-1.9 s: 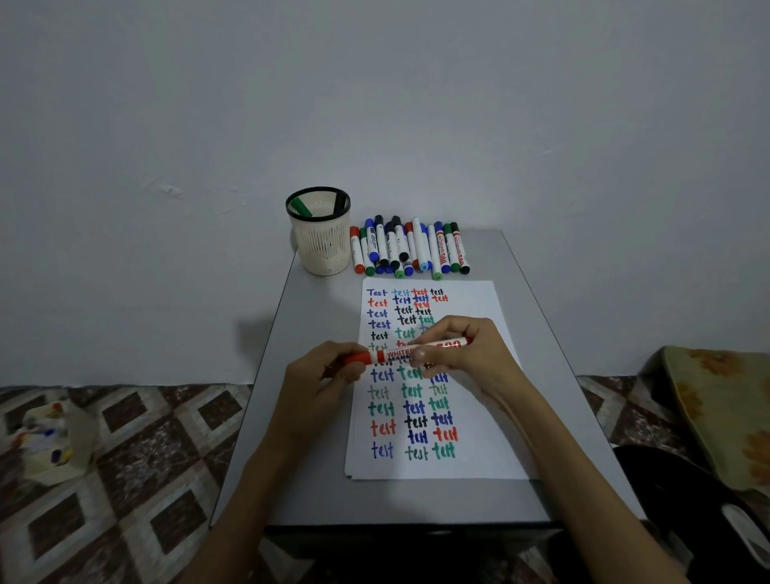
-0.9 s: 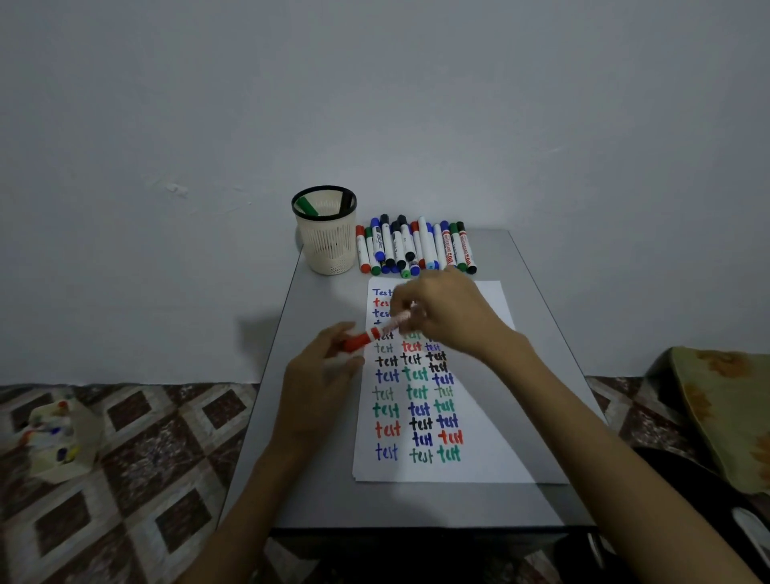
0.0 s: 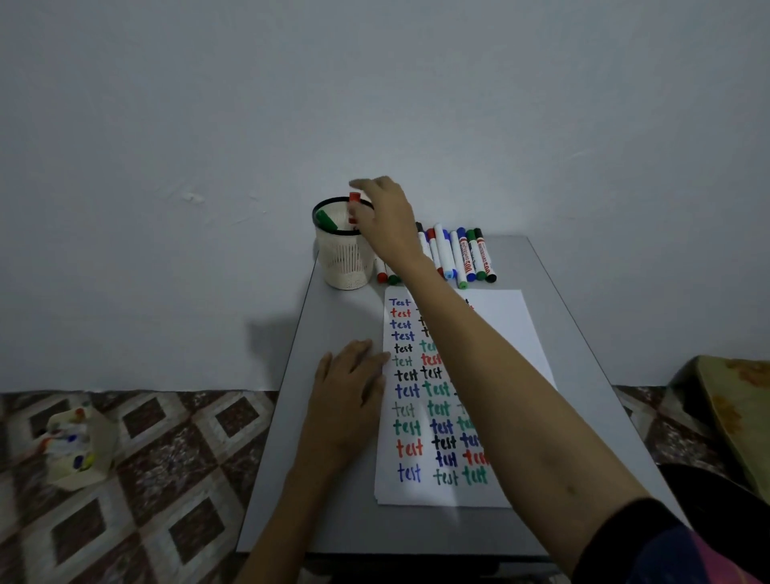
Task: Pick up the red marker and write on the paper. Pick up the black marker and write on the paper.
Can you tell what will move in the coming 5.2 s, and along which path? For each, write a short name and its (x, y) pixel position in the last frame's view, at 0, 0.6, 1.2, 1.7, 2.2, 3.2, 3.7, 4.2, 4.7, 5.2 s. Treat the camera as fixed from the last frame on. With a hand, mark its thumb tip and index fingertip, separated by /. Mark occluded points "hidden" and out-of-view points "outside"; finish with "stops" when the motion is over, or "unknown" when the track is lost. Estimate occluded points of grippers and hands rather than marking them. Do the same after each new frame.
black-capped white marker: (484, 255) (488, 252) (431, 335) (431, 362) (434, 370) (507, 278) (500, 281) (498, 282) (506, 285) (498, 279)
left hand: (383, 373)/(385, 349) (386, 380)/(383, 355) (410, 376)/(377, 323) (406, 380)/(403, 363) (407, 387)/(404, 378) (401, 385)/(394, 366) stops
right hand: (357, 201)/(354, 180) (492, 268)/(496, 264) (475, 300)/(464, 300) (418, 350)/(413, 360) (427, 349)/(422, 361) (461, 286)/(479, 285) (460, 294)/(473, 291) (461, 294)/(473, 290) (455, 284)/(475, 284) (460, 298)/(474, 292)

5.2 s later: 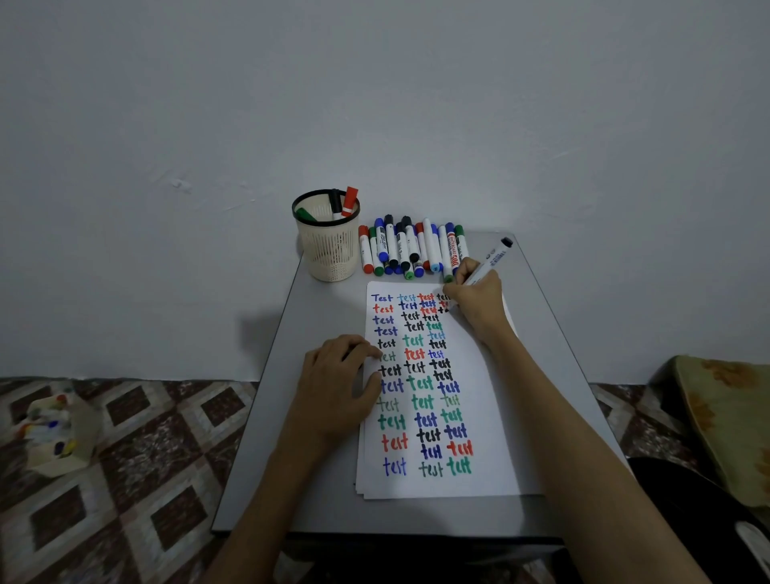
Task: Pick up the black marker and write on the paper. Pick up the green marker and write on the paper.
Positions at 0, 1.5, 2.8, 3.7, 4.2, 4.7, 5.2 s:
black-capped white marker: (480, 272) (488, 269) (432, 343) (421, 370) (422, 370) (396, 229) (334, 170)
left hand: (380, 373)/(376, 356) (381, 373)/(376, 352) (363, 359)/(372, 345) (371, 375)/(375, 361) (376, 381)/(376, 364) (370, 358)/(354, 322) (374, 365)/(365, 337)
right hand: (445, 291)/(458, 285) (453, 284)/(464, 280) (416, 322)/(434, 336) (421, 376)/(420, 359) (418, 375)/(419, 361) (398, 244)/(383, 205) (340, 182)/(341, 125)

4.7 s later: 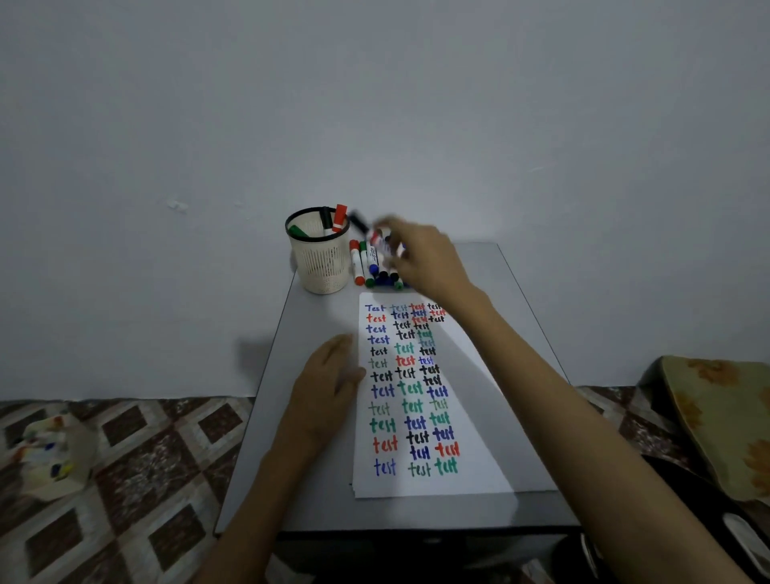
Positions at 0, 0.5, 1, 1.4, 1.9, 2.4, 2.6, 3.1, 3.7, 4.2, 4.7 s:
black-capped white marker: (383, 243) (324, 191) (340, 226) stops
dark green-capped white marker: (449, 259) (449, 259) (452, 261) (454, 262) (398, 324) (398, 352) (399, 352) (421, 343) (466, 285) (456, 291) (453, 292)
left hand: (362, 365)/(347, 331) (366, 372)/(358, 346) (365, 371)/(357, 345) (365, 375)/(360, 349) (385, 369)/(356, 320) (377, 373)/(381, 365) (376, 375)/(382, 365) (379, 377)/(375, 351) (377, 379)/(374, 362) stops
right hand: (386, 257)/(371, 221) (330, 201)/(330, 149) (425, 241)/(423, 218) (462, 279)/(464, 270) (427, 301)/(418, 305) (379, 353)/(386, 353) (378, 355)/(384, 353) (405, 332)/(413, 336) (428, 292)/(447, 293) (425, 305)/(439, 301) (425, 305)/(436, 301)

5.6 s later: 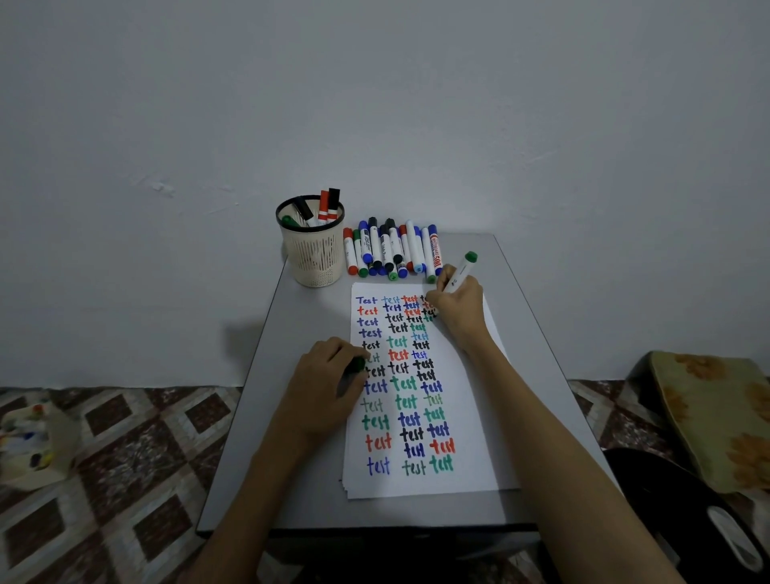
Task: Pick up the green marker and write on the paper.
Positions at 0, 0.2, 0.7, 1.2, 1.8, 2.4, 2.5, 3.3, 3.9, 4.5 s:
dark green-capped white marker: (456, 281) (453, 280) (459, 280) (482, 282) (426, 334) (387, 356) (386, 358) (375, 361) (392, 281) (311, 202)
left hand: (369, 371)/(364, 356) (369, 371)/(363, 356) (369, 372)/(363, 357) (360, 373)/(357, 361) (364, 367)/(365, 345) (355, 361)/(361, 354) (352, 364)/(359, 356) (350, 363)/(357, 355) (350, 361)/(346, 323) (354, 362)/(352, 342)
right hand: (426, 295)/(436, 289) (424, 296)/(435, 289) (431, 294)/(440, 287) (440, 267)/(460, 276) (421, 305)/(433, 321) (388, 366)/(387, 348) (382, 370)/(384, 351) (376, 354)/(384, 362) (391, 283)/(381, 271) (319, 207)/(306, 172)

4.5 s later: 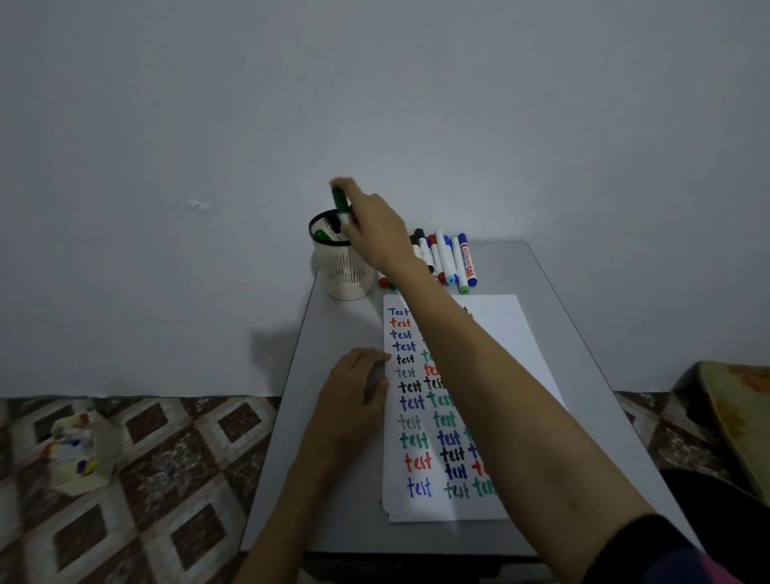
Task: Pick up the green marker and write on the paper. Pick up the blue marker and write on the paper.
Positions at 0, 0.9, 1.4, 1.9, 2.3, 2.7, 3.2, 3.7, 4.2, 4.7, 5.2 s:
dark green-capped white marker: (345, 217) (371, 226) stops
blue-capped white marker: (467, 260) (480, 260) (498, 278) (448, 357) (441, 362) (441, 362) (516, 335) (509, 295) (500, 298) stops
left hand: (389, 377)/(387, 356) (389, 378)/(388, 361) (398, 372)/(387, 353) (406, 385)/(407, 378) (405, 384)/(403, 377) (409, 385)/(404, 379) (406, 385)/(402, 363) stops
right hand: (351, 220)/(338, 187) (480, 276)/(480, 272) (524, 263)/(519, 262) (401, 367)/(407, 370) (397, 370)/(407, 374) (398, 370)/(406, 371) (470, 320)/(474, 323) (461, 306)/(479, 307) (457, 316)/(474, 314) stops

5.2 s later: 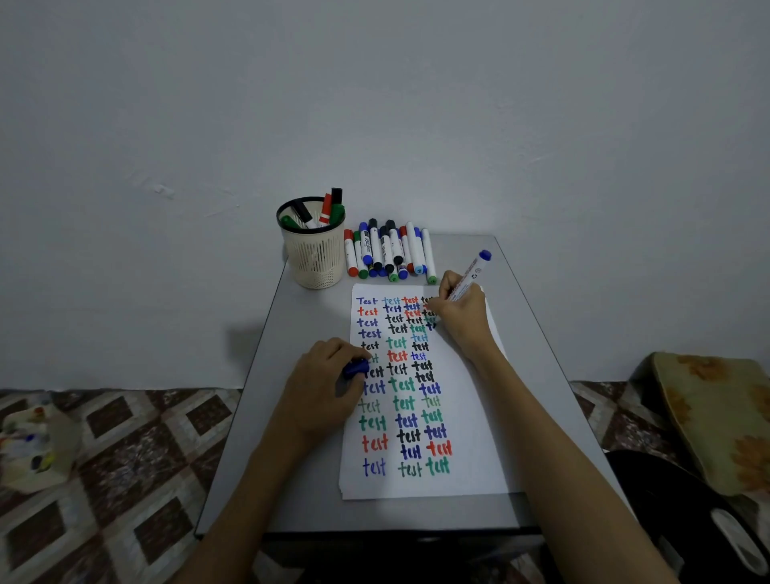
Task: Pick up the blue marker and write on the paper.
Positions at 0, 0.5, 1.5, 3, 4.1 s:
blue-capped white marker: (463, 284) (464, 282) (490, 292) (393, 355) (383, 230)
left hand: (365, 374)/(365, 356) (365, 374)/(364, 356) (365, 365)/(365, 344) (341, 362)/(348, 346) (350, 356)/(342, 320)
right hand: (428, 302)/(443, 301) (432, 302)/(445, 298) (445, 274)/(462, 280) (399, 355)/(394, 344) (387, 244)/(388, 232)

